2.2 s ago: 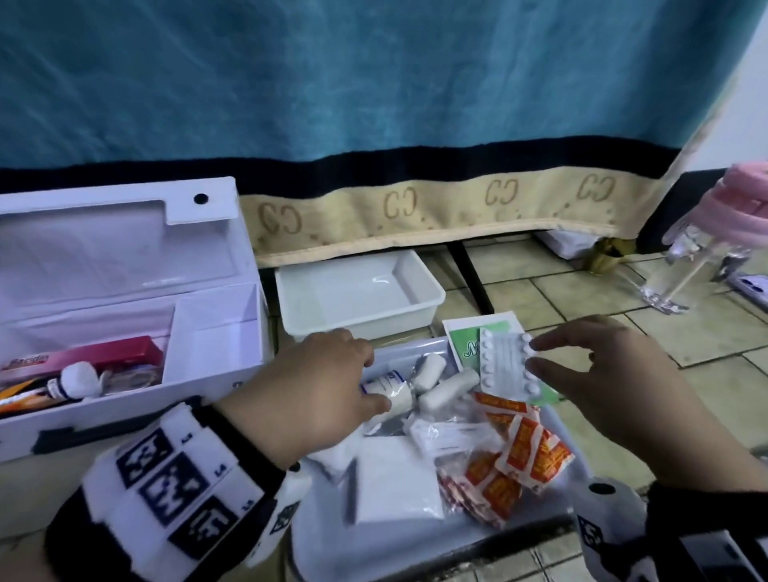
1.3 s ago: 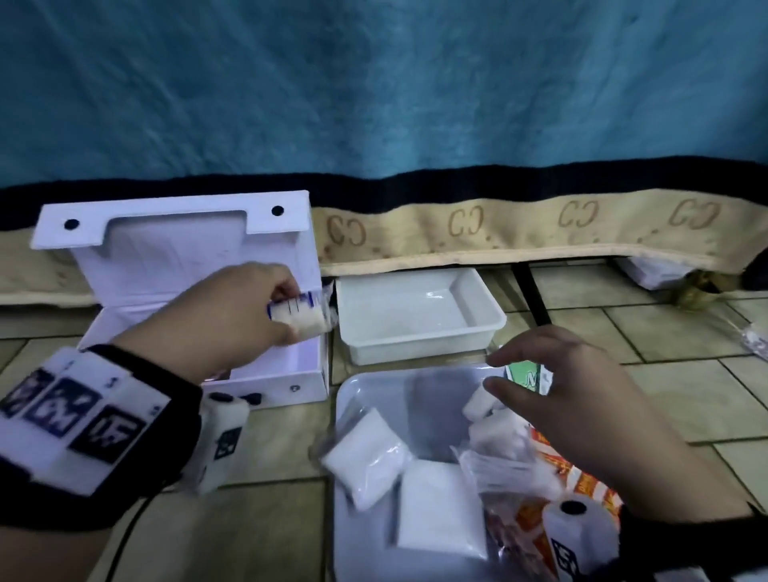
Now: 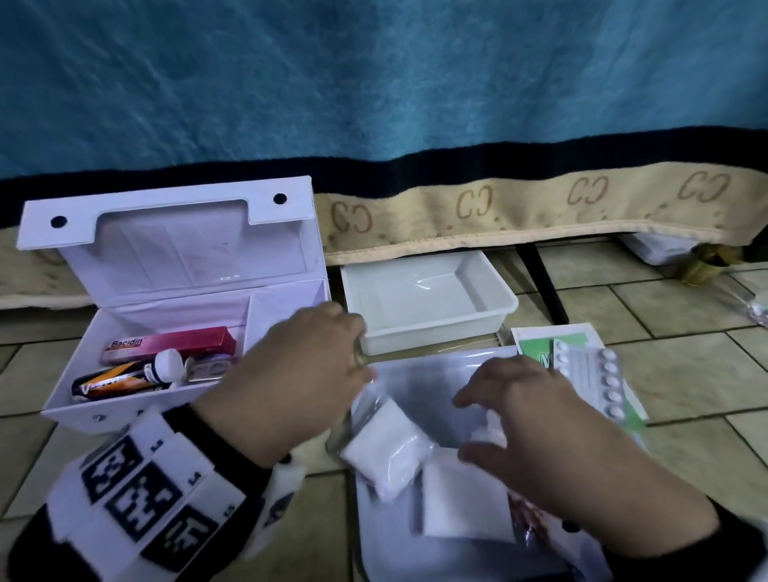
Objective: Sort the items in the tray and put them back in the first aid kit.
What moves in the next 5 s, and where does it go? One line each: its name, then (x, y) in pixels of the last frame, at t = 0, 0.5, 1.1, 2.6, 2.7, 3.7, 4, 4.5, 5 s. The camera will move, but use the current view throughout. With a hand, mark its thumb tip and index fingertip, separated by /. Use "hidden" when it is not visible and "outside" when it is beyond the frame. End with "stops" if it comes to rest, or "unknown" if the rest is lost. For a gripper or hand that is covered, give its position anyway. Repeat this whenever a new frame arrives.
plastic-wrapped white cotton packet: (386, 448) (400, 437) (220, 327) (206, 320) (204, 317) (286, 319) (278, 331) (270, 328) (271, 329)
flat white gauze pad: (466, 497) (442, 481) (309, 301) (268, 333) (272, 335) hidden hidden hidden hidden
left hand: (381, 360)/(371, 328) (378, 459)/(387, 413) (230, 361)/(217, 285) (211, 343)/(204, 273) (207, 340)/(208, 268) (210, 388)/(191, 387) (212, 391)/(199, 384) stops
right hand: (448, 449)/(436, 395) (485, 575)/(471, 486) (337, 315)/(306, 257) (291, 336)/(298, 342) (290, 312)/(285, 318) (304, 306)/(298, 283) (289, 317)/(281, 309) (262, 340)/(281, 344) (295, 341)/(275, 342)

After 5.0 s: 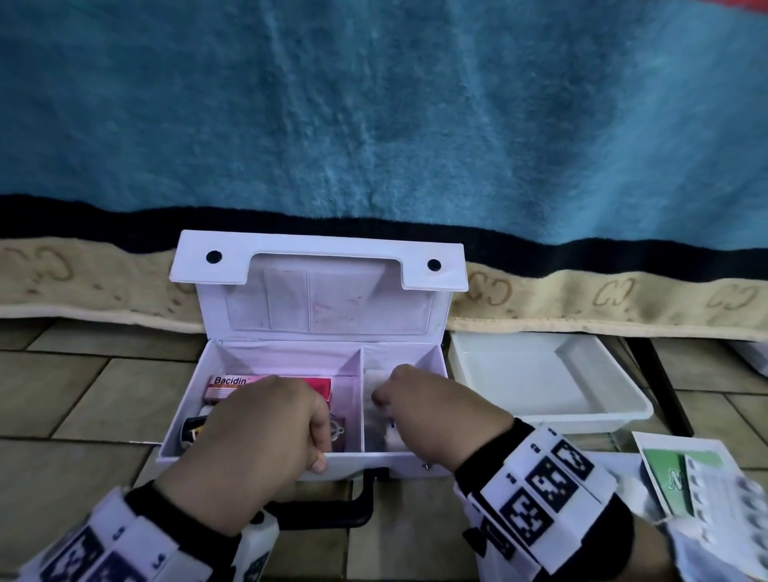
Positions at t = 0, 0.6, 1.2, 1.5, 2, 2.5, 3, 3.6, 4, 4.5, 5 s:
plastic-wrapped white cotton packet: (376, 389) (397, 395) stops
short white gauze roll: hidden hidden (676, 522) (676, 522) (676, 522) (613, 491) (607, 473) (493, 411) (416, 369) (392, 371) (396, 374)
long white gauze roll: hidden hidden outside outside outside (636, 524) (621, 503) (407, 397) (399, 378) (377, 408) hidden
left hand: (332, 460)/(326, 453) (325, 459)/(320, 455) (513, 461)/(498, 476) (705, 554)/(687, 529) (605, 574)/(625, 567) (616, 531)/(601, 495) (574, 517)/(555, 490) (390, 382)/(390, 375) (361, 381)/(383, 387) (356, 374)/(370, 374) (385, 427)/(389, 391)
right hand: (413, 413)/(382, 405) (473, 393)/(411, 336) outside outside outside/(717, 576) (642, 500)/(610, 481) (628, 509)/(604, 470) (409, 426)/(414, 378) (401, 383)/(412, 365) (395, 415)/(385, 407) (408, 377)/(399, 370)

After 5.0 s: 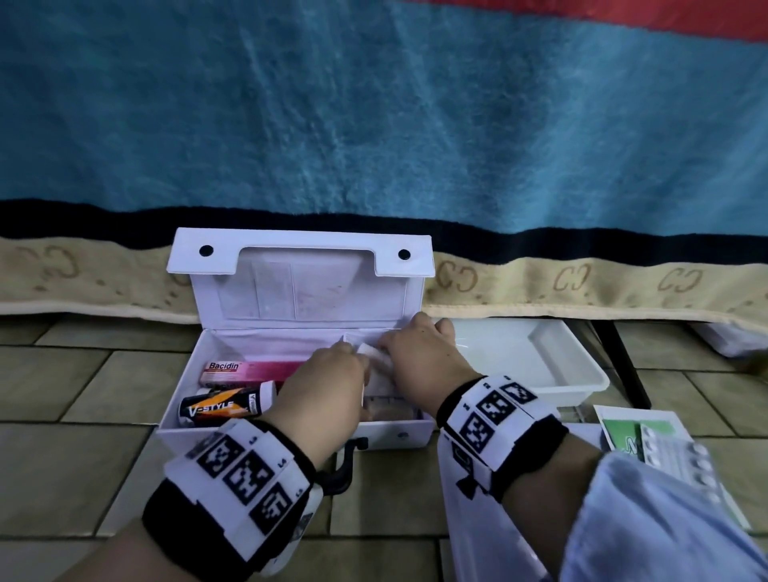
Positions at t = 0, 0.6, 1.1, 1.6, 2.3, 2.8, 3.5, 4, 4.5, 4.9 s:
short white gauze roll: (376, 356) (390, 389) (390, 389) (390, 389) (390, 389) (390, 389) (390, 389) (390, 389) hidden hidden
clear bag of cotton swabs: hidden hidden outside (458, 383) (364, 356) (376, 357) (376, 357) (376, 357) hidden hidden
blister pack of round pills: (679, 462) (679, 462) (679, 462) (679, 462) (679, 462) (679, 462) (700, 466) (650, 406) (298, 323) (231, 344)
blister pack of oval pills: (592, 510) (592, 510) (592, 510) (592, 510) (592, 510) (592, 510) (610, 521) (557, 432) (169, 343) (120, 345)
left hand: (365, 403)/(369, 371) (363, 401)/(372, 370) (356, 394)/(360, 370) (348, 443)/(350, 431) (330, 412)/(346, 419) (496, 431)/(481, 430) (604, 524)/(593, 484) (542, 431)/(549, 436) (159, 346)/(138, 362) (111, 343)/(79, 357)
right hand: (387, 359)/(379, 354) (406, 364)/(383, 350) outside/(525, 532) (453, 389)/(470, 383) (380, 355)/(380, 335) (696, 440)/(725, 452) (731, 474)/outside (674, 413)/(707, 435) (328, 322)/(326, 334) (268, 314)/(253, 326)

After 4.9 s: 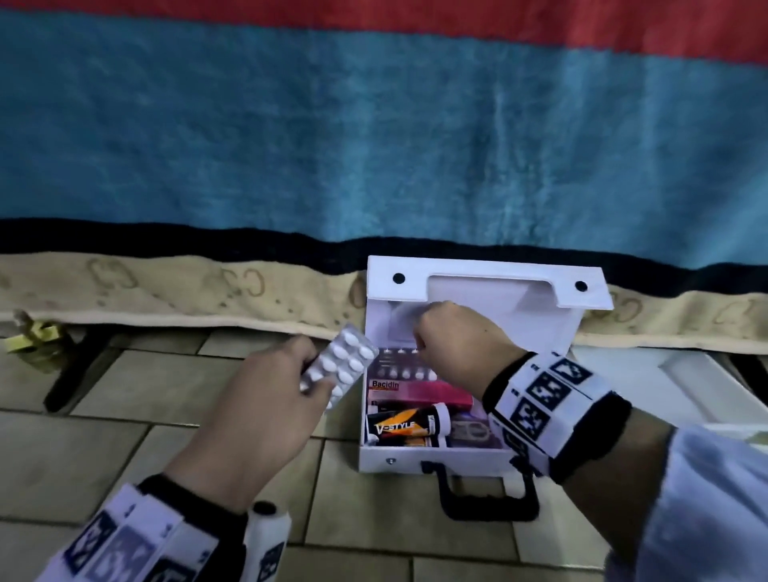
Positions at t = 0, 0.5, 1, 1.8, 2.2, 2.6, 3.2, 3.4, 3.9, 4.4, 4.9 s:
blister pack of round pills: (403, 365) (401, 367) (421, 364) hidden hidden hidden hidden hidden hidden hidden hidden
blister pack of oval pills: (340, 366) (363, 349) (375, 354) (407, 363) (397, 367) stops
left hand: (329, 363)/(310, 376) (354, 344)/(340, 354) (369, 355)/(356, 354) (370, 358)/(388, 360) (373, 357)/(395, 338) (378, 358)/(392, 340) (368, 372)/(378, 379) (367, 371)/(387, 372) (370, 360)/(389, 362) (363, 361)/(399, 337) (363, 360)/(396, 338)
right hand: (439, 338)/(430, 349) (433, 345)/(414, 355) (444, 337)/(421, 336) (435, 345)/(427, 355) (432, 350)/(421, 362) (434, 348)/(425, 359) (442, 352)/(423, 359) (444, 351)/(425, 357) (438, 358)/(424, 364) (427, 373)/(419, 386) (445, 366)/(430, 377)

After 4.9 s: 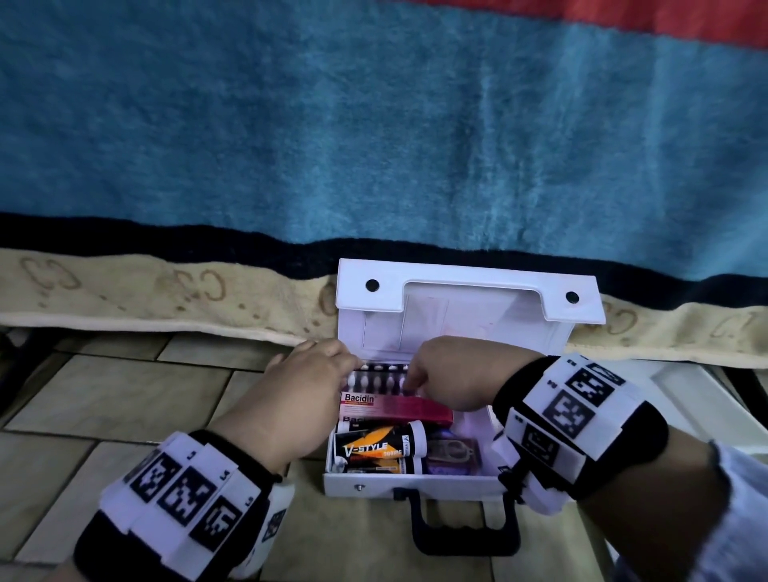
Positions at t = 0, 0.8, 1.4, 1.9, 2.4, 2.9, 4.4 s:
green first aid guide booklet: hidden outside outside outside outside (530, 345) (406, 271)
white printed card: hidden outside outside outside outside (441, 336) (381, 363)
left hand: (334, 373)/(372, 347) (411, 445)/(419, 405) (588, 488)/(602, 474) (588, 477)/(614, 482) (649, 464)/(630, 462) (449, 345)/(461, 347) (373, 348)/(346, 359)
right hand: (424, 380)/(408, 391) (472, 405)/(445, 396) outside outside outside (564, 368)/(570, 371) (451, 262)/(443, 251)

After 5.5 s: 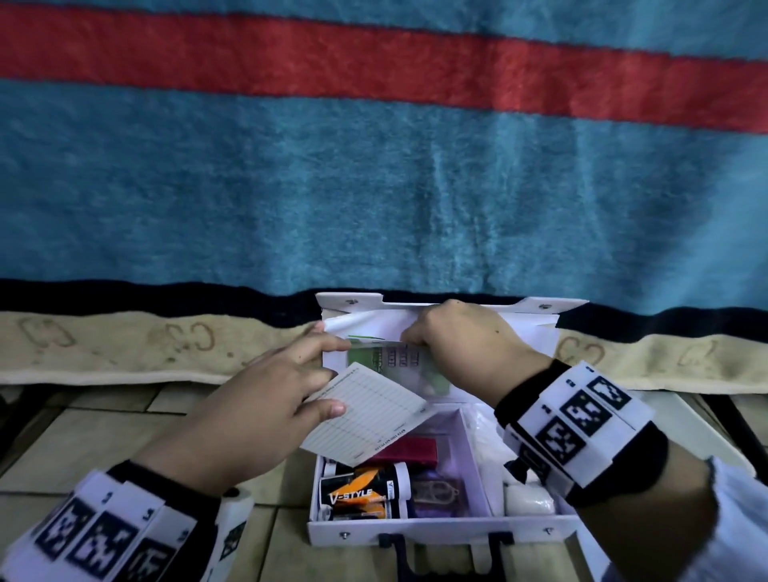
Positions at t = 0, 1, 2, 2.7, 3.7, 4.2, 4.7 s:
white printed card: (366, 414) (419, 322) (488, 371) (486, 370) (476, 363) stops
left hand: (353, 408)/(321, 422) (379, 383)/(368, 345) (379, 386)/(376, 318) (379, 385)/(377, 316) outside outside outside
right hand: (428, 348)/(405, 353) (461, 334)/(443, 316) (477, 335)/(471, 336) (473, 333)/(475, 337) outside outside outside

